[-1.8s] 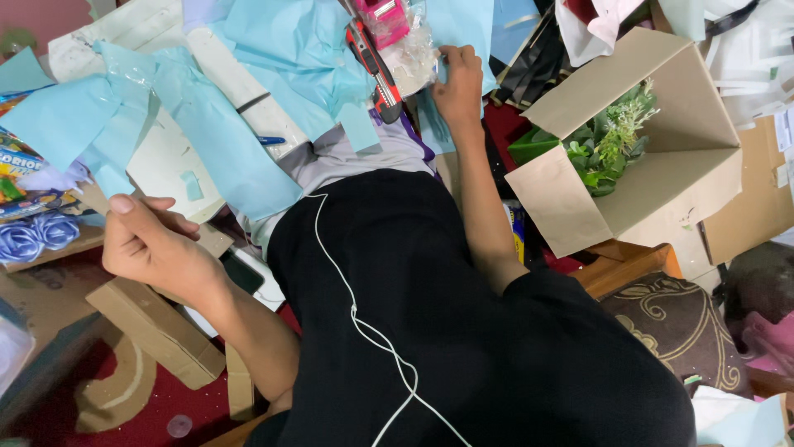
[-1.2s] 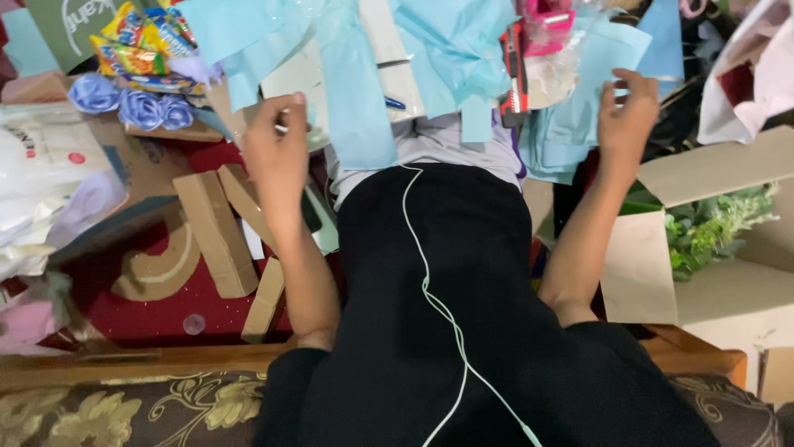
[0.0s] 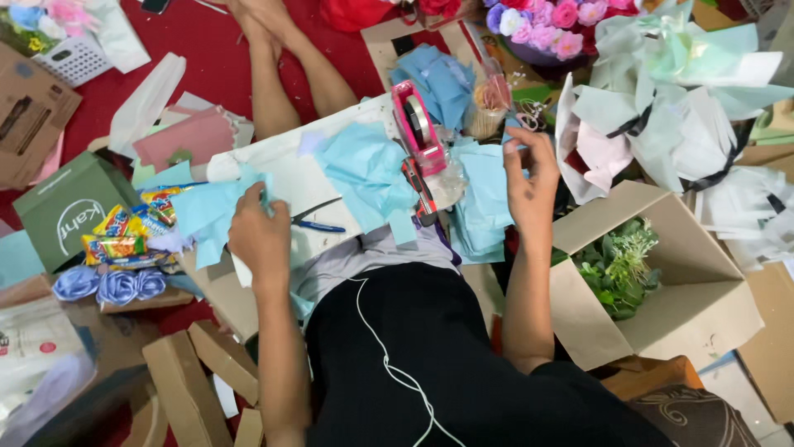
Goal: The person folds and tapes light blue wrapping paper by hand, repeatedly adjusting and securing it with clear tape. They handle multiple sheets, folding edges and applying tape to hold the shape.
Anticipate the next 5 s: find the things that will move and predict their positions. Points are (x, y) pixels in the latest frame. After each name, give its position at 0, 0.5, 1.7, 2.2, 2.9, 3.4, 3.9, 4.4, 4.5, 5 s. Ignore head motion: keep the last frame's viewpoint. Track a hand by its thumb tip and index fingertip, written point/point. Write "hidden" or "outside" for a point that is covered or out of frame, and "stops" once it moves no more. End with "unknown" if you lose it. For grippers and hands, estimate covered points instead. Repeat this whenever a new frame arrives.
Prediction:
crumpled light blue paper sheet: (208, 214) (186, 213) (369, 235) (375, 243) (374, 242) (374, 237) (321, 277) (321, 274) (322, 273) (345, 219)
folded light blue paper sheet: (270, 230) (218, 265) (296, 251) (225, 282) (211, 280) (311, 272) (350, 284) (363, 282) (368, 280) (337, 266)
strip of clear tape: (512, 139) (491, 152) hidden hidden (341, 208) (339, 207) (328, 214) (332, 213) (335, 210) (365, 218)
left hand: (272, 206)/(262, 188) (194, 269)/(165, 234) (319, 248)/(301, 247) (317, 263)/(319, 273) (316, 263)/(328, 276) (307, 262)/(308, 269) (306, 244)/(278, 246) (305, 241)/(280, 237) (309, 242)/(282, 236) (318, 261)/(327, 269)
right hand: (514, 143)/(510, 128) (490, 157)/(486, 142) (334, 224)/(338, 209) (332, 222)/(335, 211) (339, 218)/(339, 211) (336, 218)/(332, 203) (331, 242)/(345, 212) (317, 264)/(311, 231) (330, 253)/(318, 237) (365, 196)/(353, 206)

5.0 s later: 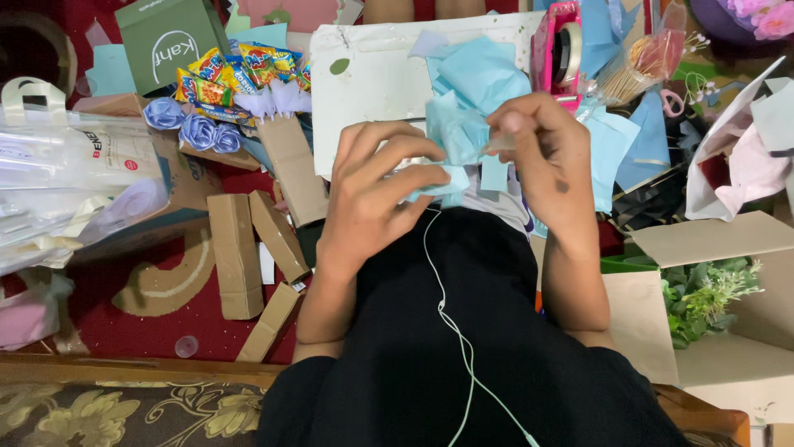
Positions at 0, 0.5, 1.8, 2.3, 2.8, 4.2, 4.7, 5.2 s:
crumpled light blue paper sheet: (454, 137) (455, 63) (504, 72) (490, 90) (453, 94) (475, 95) stops
folded light blue paper sheet: (437, 184) (339, 134) (427, 49) hidden hidden hidden hidden (394, 89)
left hand: (436, 169)/(447, 182) (466, 166)/(473, 167) (422, 132)/(389, 151) (401, 113)/(414, 112) (405, 119)/(405, 140) (393, 115)/(396, 143) (420, 145)/(423, 126) (413, 145)/(424, 142)
right hand: (514, 115)/(490, 122) (508, 122)/(504, 120) (435, 159)/(454, 158) (449, 153)/(449, 161) (415, 133)/(412, 123) (416, 136)/(421, 112) (440, 121)/(443, 107) (429, 152)/(473, 164)

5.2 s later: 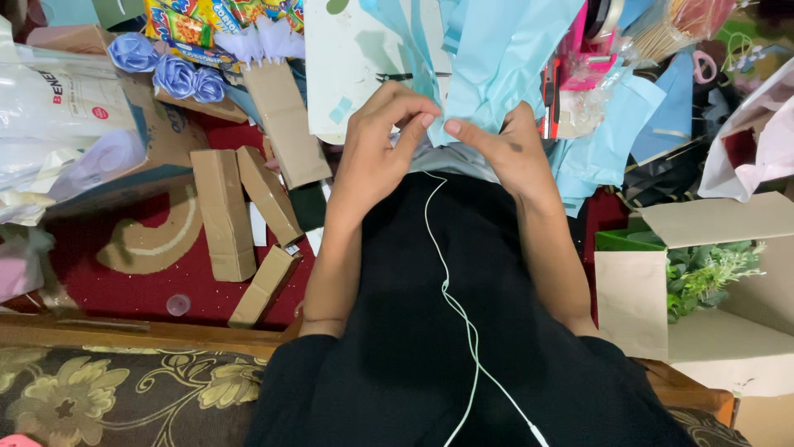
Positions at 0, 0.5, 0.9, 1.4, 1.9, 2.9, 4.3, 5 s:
crumpled light blue paper sheet: (502, 60) (510, 63) (546, 52) (568, 40) (517, 61) (553, 39) (460, 149) (457, 151)
folded light blue paper sheet: (409, 43) (397, 34) (438, 38) (392, 27) (352, 17) (404, 65) (427, 60) (430, 83)
left hand: (428, 116)/(442, 113) (428, 103)/(438, 102) (421, 101)/(438, 96) (446, 112)/(435, 81) (392, 86)/(407, 95) (430, 107)/(432, 105) (424, 118)/(419, 120) (431, 119)/(433, 123)
right hand: (445, 123)/(495, 140) (446, 132)/(496, 147) (472, 103)/(491, 65) (443, 163)/(436, 90) (492, 114)/(449, 115) (483, 100)/(487, 93) (439, 117)/(445, 114) (450, 105)/(456, 125)

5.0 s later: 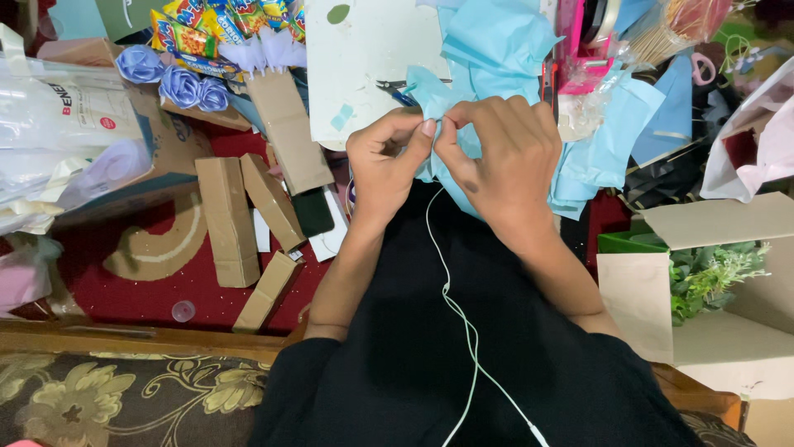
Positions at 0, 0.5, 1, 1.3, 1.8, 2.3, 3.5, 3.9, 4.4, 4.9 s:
crumpled light blue paper sheet: (457, 155) (455, 156) (460, 157) (422, 80) (371, 46) (400, 55) (439, 103) (430, 109) (326, 93) (231, 51)
folded light blue paper sheet: (429, 89) (428, 74) (427, 72) (489, 140) (431, 124) (426, 133) (447, 148) (441, 151) (502, 130) (548, 19)
strip of clear tape: (438, 125) (438, 127) (442, 123) (400, 119) hidden hidden (373, 122) (360, 117) (206, 103) (144, 135)
left hand: (431, 125)/(433, 129) (426, 126)/(427, 127) (428, 127)/(430, 125) (393, 110)/(392, 123) (335, 103)/(344, 108) (391, 118)/(378, 147) (419, 116)/(426, 119) (404, 116)/(410, 124) (243, 96)/(264, 116) (159, 110)/(188, 111)
right hand: (449, 111)/(455, 130) (456, 119)/(458, 126) (465, 116)/(465, 118) (522, 89)/(520, 97) (516, 102)/(510, 108) (404, 145)/(433, 88) (434, 119)/(443, 122) (426, 127)/(440, 120) (502, 103)/(502, 116) (584, 40)/outside

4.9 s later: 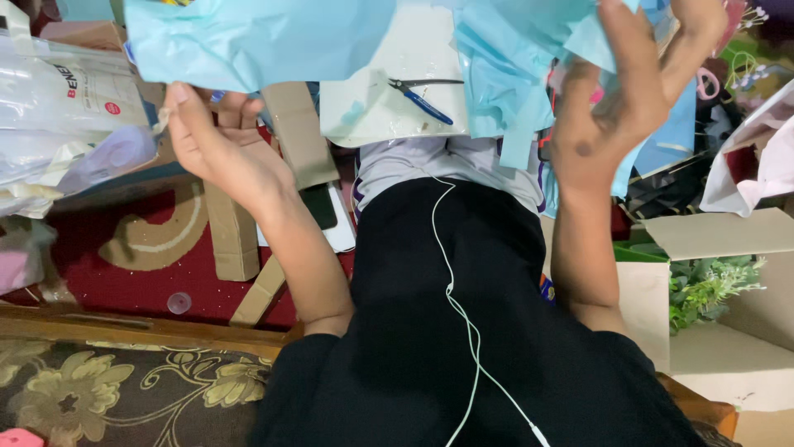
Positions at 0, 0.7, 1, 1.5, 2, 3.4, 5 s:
crumpled light blue paper sheet: (254, 40) (260, 36) (309, 27) (486, 141) (512, 131) (554, 121) (785, 257)
folded light blue paper sheet: (577, 25) (412, 44) (415, 79) (378, 52) stops
strip of clear tape: (163, 119) (203, 111) (215, 97) (436, 88) (510, 88) (490, 122) (631, 95)
left hand: (180, 95)/(206, 98) (226, 93)/(240, 85) (247, 74)/(283, 93) (478, 105)/(485, 86) (497, 92)/(504, 82) (483, 128)/(486, 122) (583, 117)/(626, 115)
right hand: (607, 48)/(595, 2) (388, 130)/(388, 86) (423, 85)/(416, 58) (502, 103)/(509, 72) (554, 80)/(555, 97) (647, 65)/(636, 89) outside

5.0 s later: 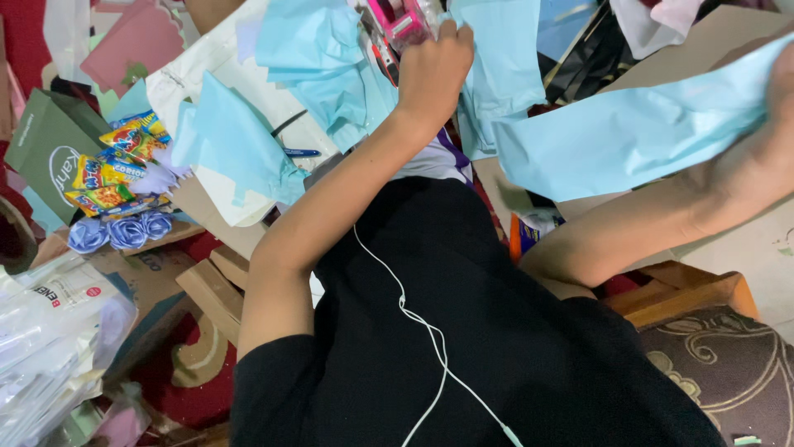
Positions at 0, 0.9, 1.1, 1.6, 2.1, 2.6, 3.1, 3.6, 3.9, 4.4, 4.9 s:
crumpled light blue paper sheet: (639, 130) (311, 193) (300, 185) (247, 191) (283, 147) (254, 157) (244, 147) (283, 155) (279, 161) (285, 137) (286, 147)
left hand: (420, 73)/(451, 47) (231, 179)/(239, 191) (208, 181)/(219, 176) (153, 175)/(182, 201) (216, 172)/(206, 119) (224, 168)/(195, 141) (244, 150)/(233, 161) (252, 175)/(241, 185) (230, 179)/(238, 201) (267, 151)/(275, 173) (264, 175)/(266, 201)
right hand: (772, 43)/(791, 18) (348, 150)/(316, 115) (358, 131)/(333, 112) (304, 210)/(273, 182) (263, 132)/(289, 137) (259, 155)/(258, 125) (239, 157)/(242, 168) (281, 113)/(297, 116) (292, 102)/(339, 130) (287, 113)/(313, 121) (288, 107)/(335, 134)

